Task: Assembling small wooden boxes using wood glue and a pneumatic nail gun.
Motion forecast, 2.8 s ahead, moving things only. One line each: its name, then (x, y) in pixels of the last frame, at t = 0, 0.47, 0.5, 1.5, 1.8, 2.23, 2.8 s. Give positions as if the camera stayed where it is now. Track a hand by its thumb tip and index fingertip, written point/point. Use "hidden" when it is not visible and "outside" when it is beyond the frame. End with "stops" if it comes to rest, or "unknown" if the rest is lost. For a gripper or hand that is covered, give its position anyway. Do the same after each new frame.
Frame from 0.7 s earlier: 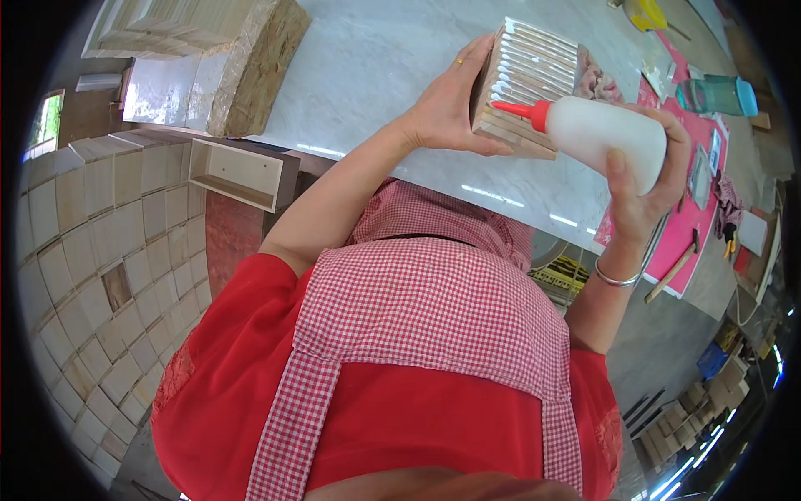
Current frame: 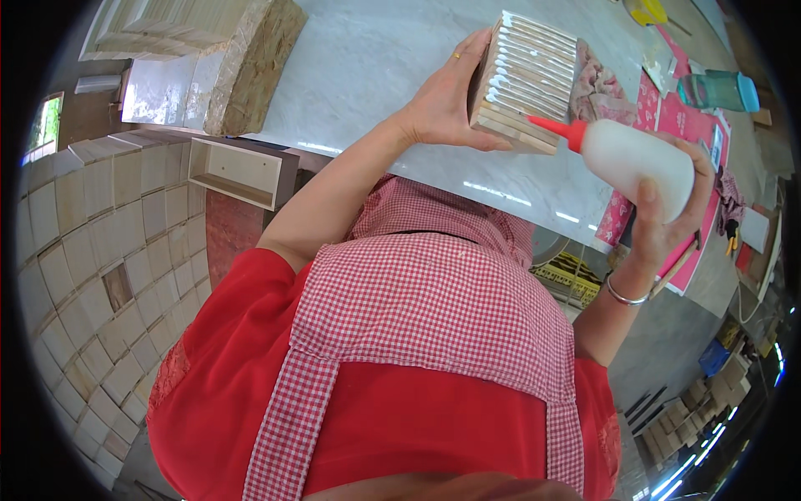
white glue bottle with red nozzle: (630, 163) (612, 146) (618, 151) (628, 170) (643, 185) (602, 160) (682, 171)
right hand: (642, 172)/(681, 141) (625, 156)/(665, 122) (631, 161)/(670, 128) (638, 179)/(677, 148) (654, 199)/(691, 167) (614, 171)/(657, 133) (687, 186)/(700, 192)

